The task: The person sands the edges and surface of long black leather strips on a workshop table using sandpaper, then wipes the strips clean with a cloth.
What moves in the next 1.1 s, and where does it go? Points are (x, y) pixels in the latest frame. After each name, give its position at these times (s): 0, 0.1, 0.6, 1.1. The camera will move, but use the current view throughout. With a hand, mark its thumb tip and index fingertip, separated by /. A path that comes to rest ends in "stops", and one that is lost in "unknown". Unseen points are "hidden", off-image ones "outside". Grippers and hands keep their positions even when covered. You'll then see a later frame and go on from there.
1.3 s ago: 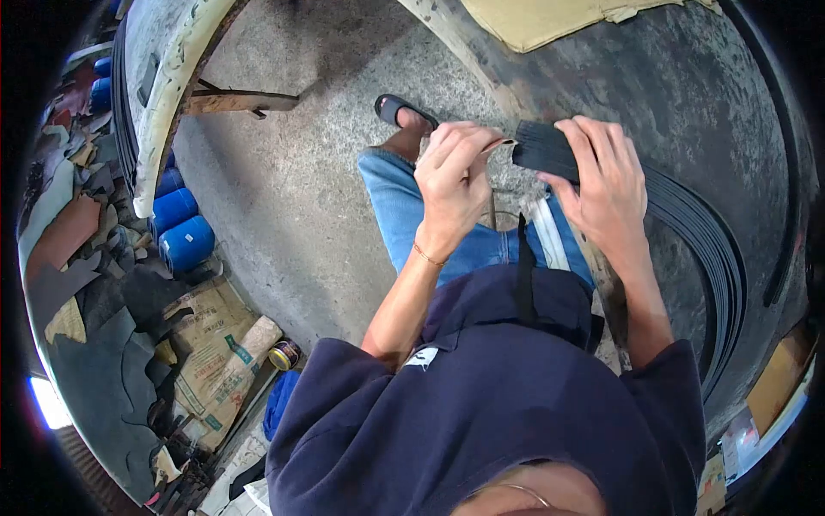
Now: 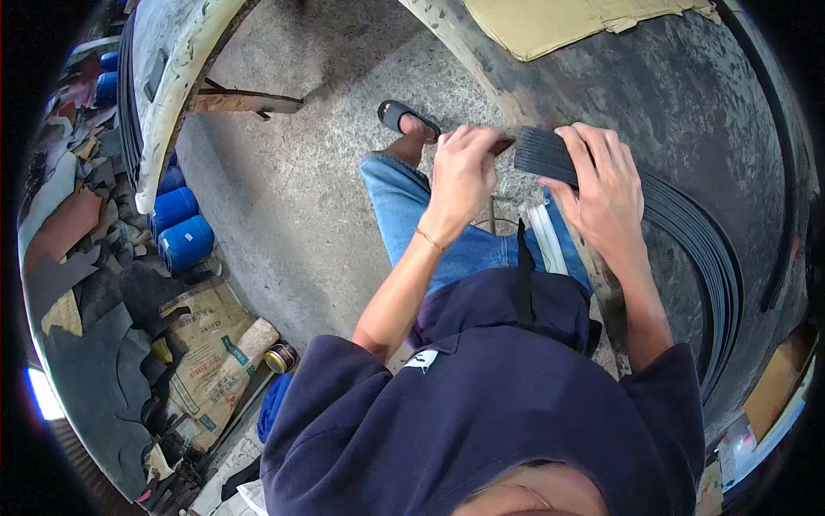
folded piece of sandpaper: (500, 144) (502, 143) (487, 148) (453, 170)
left hand: (485, 148)/(499, 133) (483, 148)/(501, 135) (474, 146)/(488, 134) (448, 172)/(449, 160)
right hand: (547, 179)/(561, 129) (549, 177)/(565, 127) (551, 183)/(563, 131) (566, 179)/(559, 150)

